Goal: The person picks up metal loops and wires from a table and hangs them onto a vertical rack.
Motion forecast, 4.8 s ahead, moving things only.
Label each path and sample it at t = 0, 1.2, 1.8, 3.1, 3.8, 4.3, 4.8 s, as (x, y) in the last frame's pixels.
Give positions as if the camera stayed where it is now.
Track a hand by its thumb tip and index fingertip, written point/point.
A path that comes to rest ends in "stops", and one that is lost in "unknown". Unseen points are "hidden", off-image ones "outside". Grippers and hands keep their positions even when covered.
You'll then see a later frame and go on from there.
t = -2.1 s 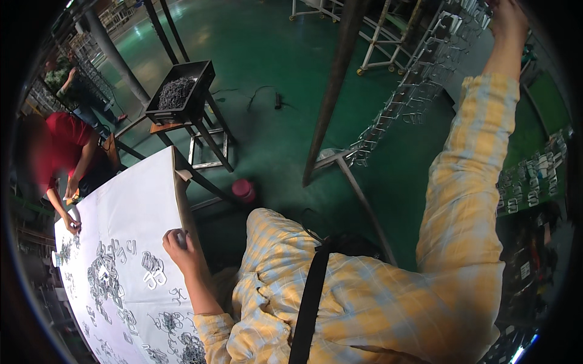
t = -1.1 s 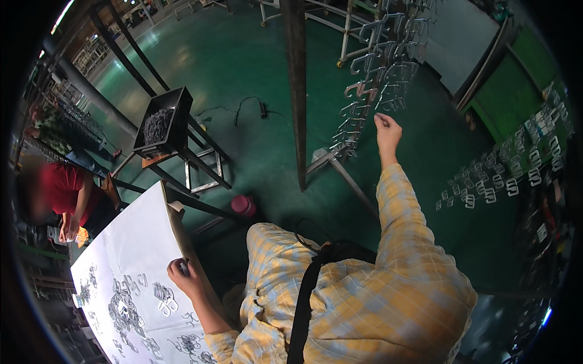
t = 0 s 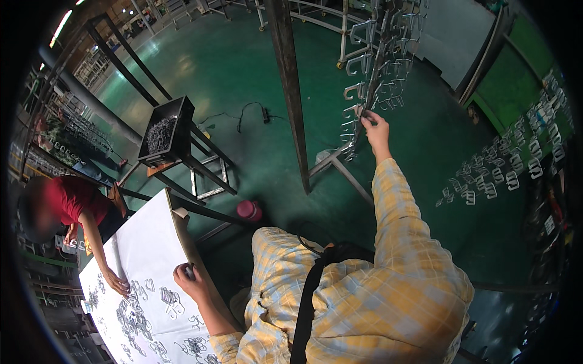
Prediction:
long chain of metal loops and wire hooks: hidden (358, 156) (358, 155) (353, 160) (353, 158) (352, 163) (331, 162)
right hand: (360, 120)/(365, 113) (368, 137)/(371, 134) (369, 145)/(372, 142) (361, 149)/(363, 149) (362, 148)/(370, 134) (362, 149)/(361, 136) (335, 154)/(338, 149)

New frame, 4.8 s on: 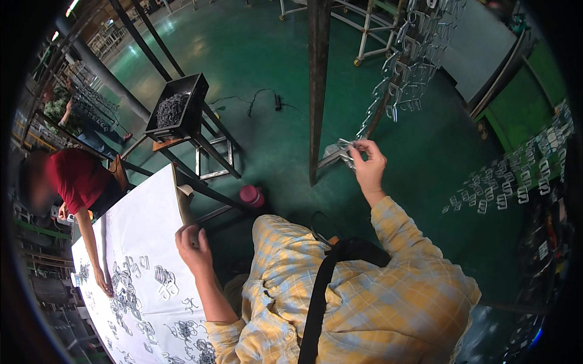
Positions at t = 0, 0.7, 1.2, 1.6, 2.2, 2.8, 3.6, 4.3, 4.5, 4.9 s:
long chain of metal loops and wire hooks: (347, 155) (248, 208) (248, 205) (244, 210) (240, 210) (242, 211) (244, 212) (250, 222) (239, 225) (231, 228)
short chain of metal loops and wire hooks: hidden hidden hidden (368, 131) (363, 143) (364, 144) (337, 153) (172, 174) (157, 198) (142, 219)
left hand: (202, 232)/(197, 229) (234, 202)/(231, 192) (229, 201)/(230, 200) (224, 200)/(224, 200) (223, 203)/(222, 203) (222, 206)/(222, 205) (226, 205)/(225, 204) (228, 209)/(226, 205) (225, 213)/(223, 210) (214, 217)/(213, 214)
right hand: (351, 147)/(356, 143) (240, 199)/(236, 178) (299, 159)/(305, 158) (370, 129)/(373, 123) (364, 145)/(367, 143) (367, 148)/(378, 136) (344, 142)/(347, 127) (158, 126)/(154, 114) (135, 150)/(130, 139) (120, 178)/(114, 168)

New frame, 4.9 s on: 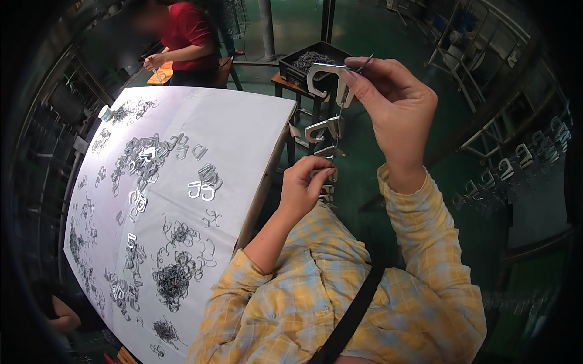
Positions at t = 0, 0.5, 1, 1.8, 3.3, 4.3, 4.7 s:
long chain of metal loops and wire hooks: (327, 189) (316, 182) (313, 181) (312, 176) (291, 176) (275, 223) hidden
short chain of metal loops and wire hooks: (326, 118) (305, 118) (295, 112) (294, 96) (279, 103) (273, 200) (278, 202)
left hand: (327, 170)/(328, 167) (317, 168)/(317, 163) (308, 160)/(308, 154) (307, 147)/(307, 143) (286, 160)/(283, 160) (271, 206)/(261, 193) (279, 207)/(274, 203)
right hand: (350, 76)/(351, 65) (320, 79)/(322, 66) (306, 71)/(312, 61) (311, 47)/(317, 41) (294, 54)/(299, 49) (286, 191)/(284, 189) (283, 199)/(283, 195)

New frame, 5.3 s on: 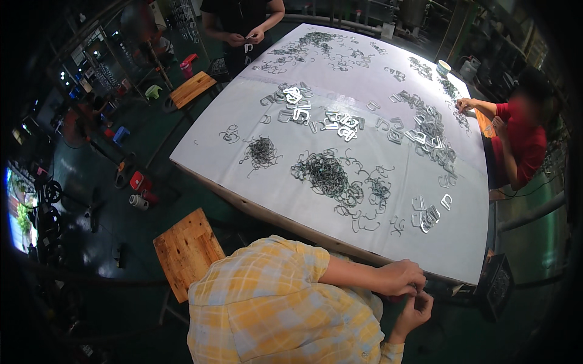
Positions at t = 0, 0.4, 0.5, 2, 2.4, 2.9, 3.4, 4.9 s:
short chain of metal loops and wire hooks: (418, 293) (419, 296) (418, 295) hidden hidden hidden hidden (422, 256)
left hand: (411, 295)/(414, 291) (411, 297)/(415, 292) (410, 297)/(415, 292) (409, 296)/(412, 289) (409, 296)/(413, 289) (409, 298)/(416, 290) (404, 296)/(408, 293) (410, 268)/(412, 265)
right hand: (411, 292)/(417, 293) (413, 293)/(418, 294) (413, 293)/(418, 294) (433, 268)/(438, 266) (426, 270)/(435, 264) (425, 271)/(432, 265) (431, 260)/(436, 258) (427, 261)/(425, 259)

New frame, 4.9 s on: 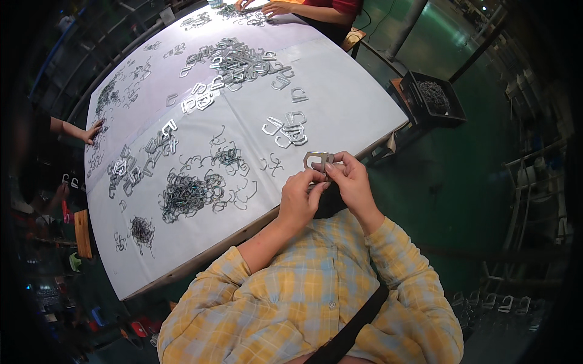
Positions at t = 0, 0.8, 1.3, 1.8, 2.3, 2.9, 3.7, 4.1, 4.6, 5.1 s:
long chain of metal loops and wire hooks: hidden (329, 194) (331, 190) (312, 207) (309, 203) (311, 199) (312, 202) (316, 202) (321, 204) (326, 201)
short chain of metal loops and wire hooks: (319, 164) (339, 176) (342, 180) (328, 188) (319, 187) (318, 188) (317, 195) (318, 198) (322, 202) (327, 199)
flat silver metal loop: (296, 136) (296, 136) (296, 136) (296, 136) (296, 136) (296, 136) (296, 136) (296, 136) (319, 139) (342, 150)
thin wire hook: hidden hidden (236, 135) (231, 128) (269, 143) (312, 184) (315, 187) (317, 193) hidden hidden
left hand: (321, 184)/(320, 180) (293, 144)/(283, 131) (235, 137)/(237, 134) (227, 142)/(227, 143) (269, 153)/(266, 150) (313, 191)/(311, 187) (312, 188)/(310, 189) (312, 193)/(312, 193) (319, 202)/(316, 201) (323, 199)/(322, 197)
right hand: (326, 163)/(325, 163) (349, 176)/(349, 172) (349, 182)/(348, 179) (336, 189)/(335, 186) (330, 186)/(329, 184) (323, 193)/(322, 188) (321, 197)/(319, 191) (331, 166)/(333, 161) (316, 137)/(322, 128) (346, 150)/(344, 145)

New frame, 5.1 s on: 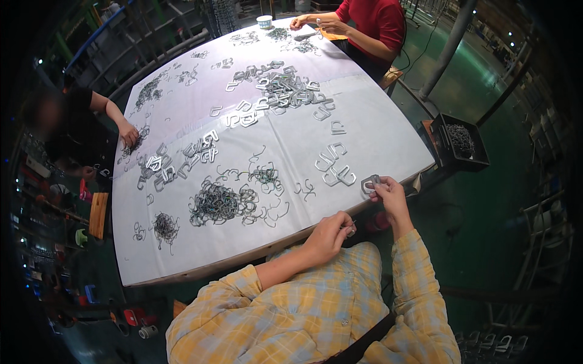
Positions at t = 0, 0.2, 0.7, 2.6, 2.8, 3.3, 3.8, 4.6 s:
long chain of metal loops and wire hooks: (351, 230) (349, 226) (350, 226) (340, 223) stops
short chain of metal loops and wire hooks: (352, 228) (350, 224) (350, 223) (342, 219) stops
flat silver metal loop: (371, 185) (358, 201) (351, 206) (346, 215) (345, 217) (339, 217) stops
thin wire hook: hidden hidden hidden (269, 174) (275, 176) (312, 196) (338, 211) (334, 215)
left hand: (348, 228)/(347, 226) (348, 225)/(346, 224) (349, 226)/(347, 220) (265, 178)/(265, 179) (266, 177)/(264, 179) (310, 199)/(305, 197) (338, 220)/(333, 217) (334, 217)/(334, 214)
right hand: (375, 185)/(373, 181) (365, 201)/(366, 195) (359, 214)/(359, 208) (355, 223)/(356, 217) (354, 223)/(355, 218) (348, 223)/(350, 218) (347, 219)/(348, 214) (349, 196)/(352, 182)

